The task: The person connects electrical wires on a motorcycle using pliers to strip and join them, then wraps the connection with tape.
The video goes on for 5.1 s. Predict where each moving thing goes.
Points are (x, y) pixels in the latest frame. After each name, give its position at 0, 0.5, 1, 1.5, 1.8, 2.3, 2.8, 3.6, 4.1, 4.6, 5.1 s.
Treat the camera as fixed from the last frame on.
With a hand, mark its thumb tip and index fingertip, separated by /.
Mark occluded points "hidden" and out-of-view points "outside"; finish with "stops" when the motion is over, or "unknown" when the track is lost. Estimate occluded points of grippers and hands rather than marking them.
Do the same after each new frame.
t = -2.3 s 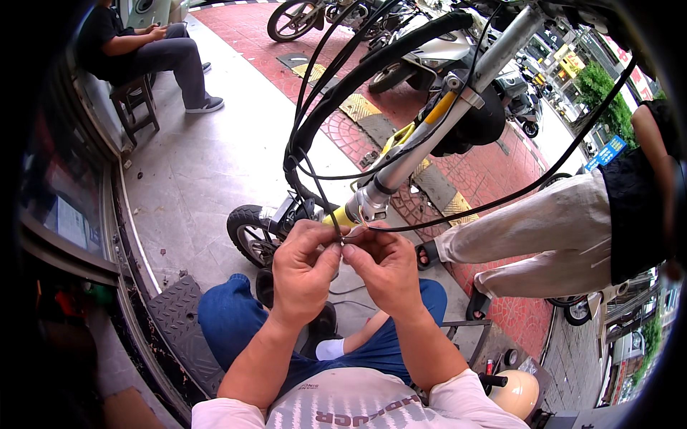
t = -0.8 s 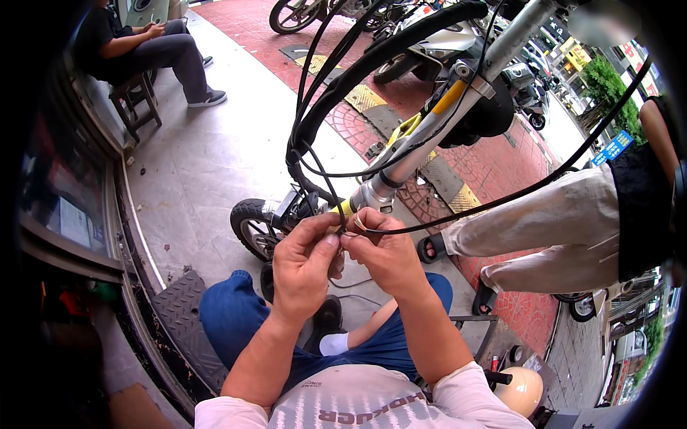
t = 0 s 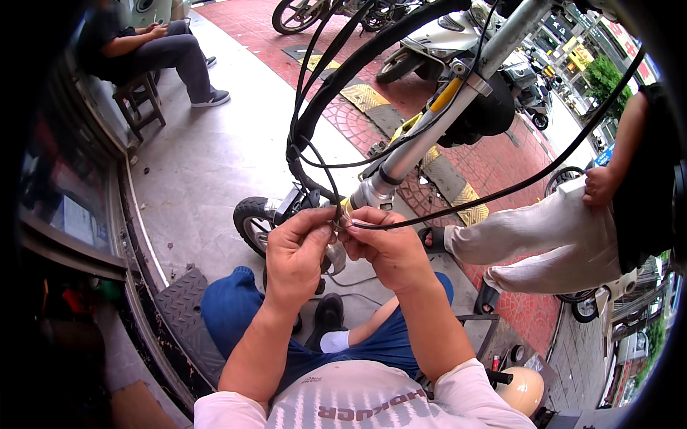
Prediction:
long black electrical cable: (545, 172) (544, 168) (555, 157) (559, 159) (558, 161) (402, 100) (379, 90) (527, 167) (540, 168) (540, 162) (538, 159)
thin dark gray electrical cable: (328, 175) (327, 171) (321, 170) (323, 170) (318, 171) (286, 176) (284, 164) (317, 184) stops
left hand: (324, 227)/(339, 213) (340, 226)/(345, 208) (348, 214)/(348, 225) (356, 214)/(357, 222) (349, 215)/(351, 223) (295, 215)/(301, 204) (284, 211)/(298, 199) (342, 215)/(349, 218) (347, 213)/(353, 216) (347, 217)/(351, 222) (345, 221)/(349, 223)
right hand: (350, 227)/(343, 220) (355, 228)/(352, 212) (360, 233)/(358, 214) (368, 235)/(369, 207) (352, 234)/(350, 218) (325, 242)/(341, 234) (320, 243)/(336, 230) (368, 230)/(370, 224) (369, 230)/(375, 221) (367, 229)/(370, 222) (366, 230)/(363, 226)

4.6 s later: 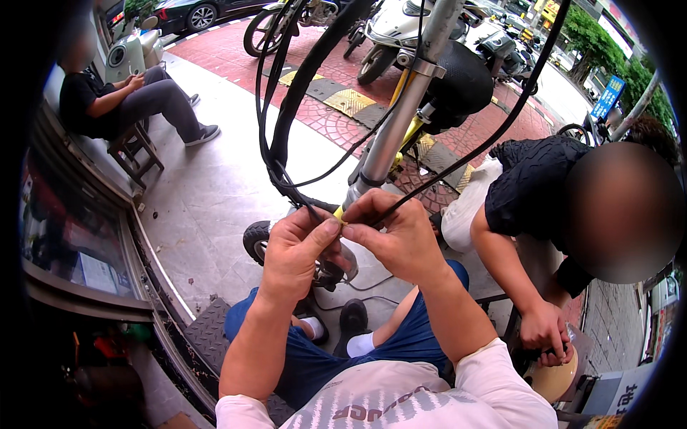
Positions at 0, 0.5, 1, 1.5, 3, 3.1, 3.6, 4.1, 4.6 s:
long black electrical cable: (505, 129) (503, 126) (496, 129) (506, 126) (323, 107) (319, 107) (303, 94) (302, 98) (289, 95)
thin dark gray electrical cable: (299, 194) (296, 195) (298, 194) (294, 184) (286, 192) (289, 185) (274, 193) (277, 193) (272, 197)
left hand: (332, 220)/(337, 224) (331, 224)/(336, 225) (334, 228)/(316, 204) (333, 221)/(329, 221) (298, 214)/(298, 219) (298, 210)/(301, 202) (288, 236)/(279, 210) (288, 235)/(285, 226) (276, 234)/(278, 231)
right hand: (351, 228)/(353, 221) (350, 229)/(348, 226) (349, 226)/(348, 224) (347, 227)/(346, 226) (324, 244)/(338, 237) (328, 247)/(343, 237) (316, 237)/(322, 243) (314, 231)/(315, 237) (311, 236)/(311, 239)

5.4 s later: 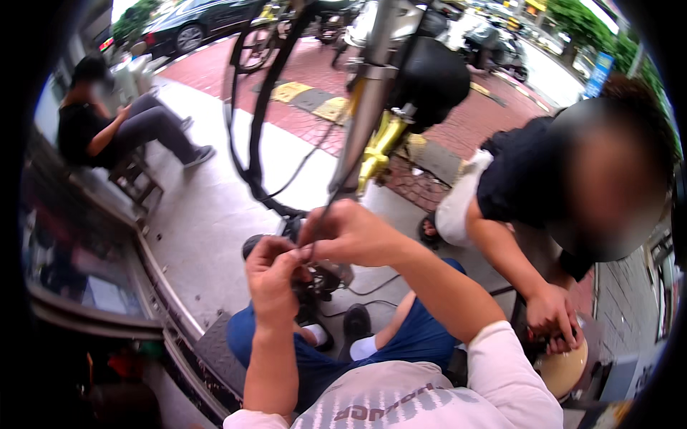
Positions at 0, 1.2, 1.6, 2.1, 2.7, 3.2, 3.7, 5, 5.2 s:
long black electrical cable: (378, 129) (259, 104) (253, 102) (335, 96) (445, 105) (453, 120) (447, 108) (322, 82) (334, 74)
thin dark gray electrical cable: (281, 214) (269, 205) (261, 208) (272, 206) (286, 204) (288, 207) (281, 212) (261, 201) (259, 198)
left hand: (288, 250)/(284, 253) (273, 229)/(272, 233) (269, 226)/(276, 228) (293, 229)/(296, 232) (307, 236)/(308, 236) (307, 240)/(312, 240) (298, 254)/(307, 245) (268, 235)/(293, 211) (264, 233)/(291, 214)
right hand: (302, 257)/(300, 248) (287, 233)/(299, 237) (295, 230)/(295, 228) (312, 232)/(313, 231) (326, 248)/(322, 236) (333, 243)/(326, 239) (321, 251)/(320, 243) (295, 225)/(308, 217) (291, 222)/(304, 217)

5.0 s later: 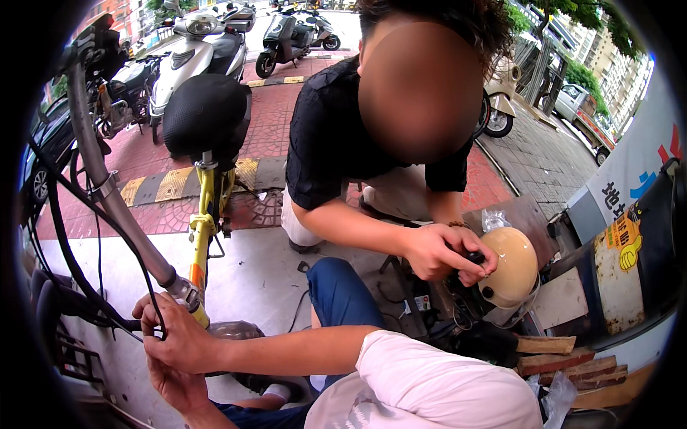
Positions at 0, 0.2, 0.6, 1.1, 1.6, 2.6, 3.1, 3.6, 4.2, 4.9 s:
long black electrical cable: (97, 210) (101, 196) (197, 166) (179, 253) (75, 253) (68, 245) (70, 240) (165, 284) (166, 153) (161, 156)
thin dark gray electrical cable: (127, 331) (125, 329) (132, 326) (123, 328) (126, 328) (114, 325) (107, 323) (120, 330) stops
left hand: (149, 354)/(152, 322) (147, 354)/(151, 327) (150, 336)/(160, 328) (144, 341)/(148, 340) (135, 346)/(143, 342) (136, 349)/(142, 327) (140, 354)/(141, 332) (132, 341)/(138, 337) (139, 337)/(146, 336) (138, 343)/(144, 341)
right hand: (152, 338)/(156, 324) (148, 337)/(153, 327) (159, 342)/(156, 330) (153, 343)/(139, 327) (157, 342)/(157, 333) (163, 352)/(158, 336) (160, 348)/(151, 336) (142, 338)/(138, 328) (143, 332)/(143, 327) (141, 325)/(145, 324)

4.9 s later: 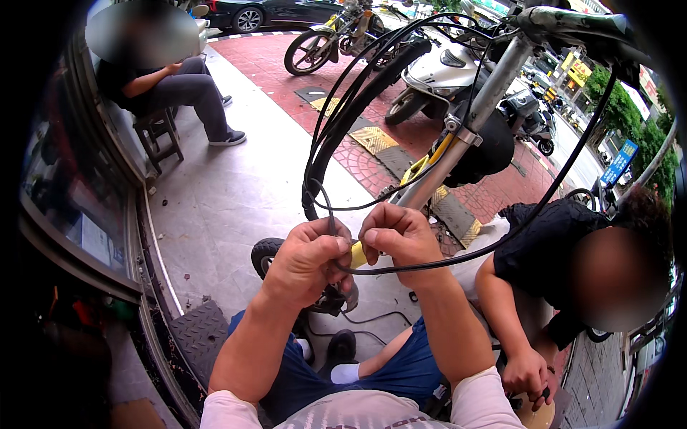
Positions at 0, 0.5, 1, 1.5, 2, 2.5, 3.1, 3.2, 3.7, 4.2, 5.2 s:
long black electrical cable: (547, 196) (555, 186) (553, 180) (553, 175) (547, 172) (547, 167) (542, 175) (544, 175) (542, 165) (478, 216) (332, 113)
left hand: (343, 239)/(345, 242) (342, 236)/(344, 242) (344, 240)/(341, 244) (343, 246)/(344, 242) (335, 246)/(337, 240) (338, 250)/(339, 242) (338, 249)/(339, 240) (338, 250)/(339, 241) (337, 244)/(336, 236) (331, 242)/(331, 238) (275, 209)/(288, 189)
right hand: (368, 233)/(365, 235) (369, 245)/(363, 232) (363, 249)/(361, 241) (356, 250)/(362, 244) (359, 255)/(362, 239) (350, 253)/(357, 245) (357, 259)/(356, 243) (357, 258)/(357, 245) (348, 243)/(348, 245) (349, 263)/(357, 245) (319, 249)/(332, 238)

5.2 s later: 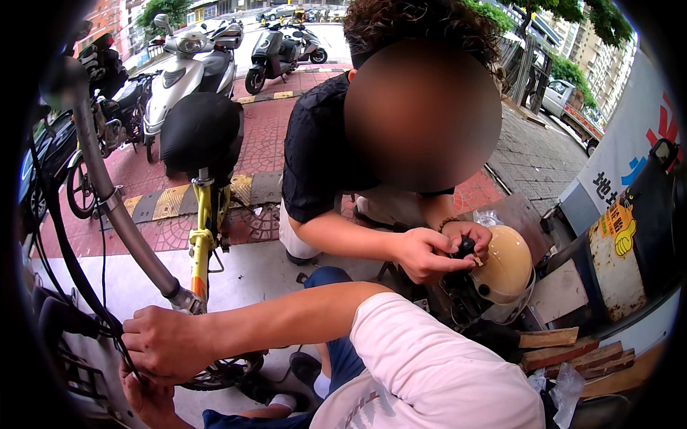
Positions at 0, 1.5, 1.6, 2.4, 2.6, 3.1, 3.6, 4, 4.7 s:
long black electrical cable: (77, 281) (173, 243) (185, 236) (188, 216) (187, 210) (178, 178) (180, 165) (174, 183) (96, 254)
left hand: (125, 369)/(123, 342) (147, 361)/(149, 357) (147, 361)/(150, 358) (160, 356)/(157, 350) (157, 357)/(156, 352) (159, 351)/(154, 349) (154, 362)/(153, 354) (160, 363)/(156, 355) (146, 376)/(147, 354)
right hand: (152, 374)/(148, 361) (158, 348)/(151, 339) (161, 348)/(150, 341) (162, 341)/(171, 348) (167, 345)/(156, 340) (168, 354)/(163, 344) (172, 351)/(168, 353) (156, 350)/(169, 358) (163, 378)/(170, 364)

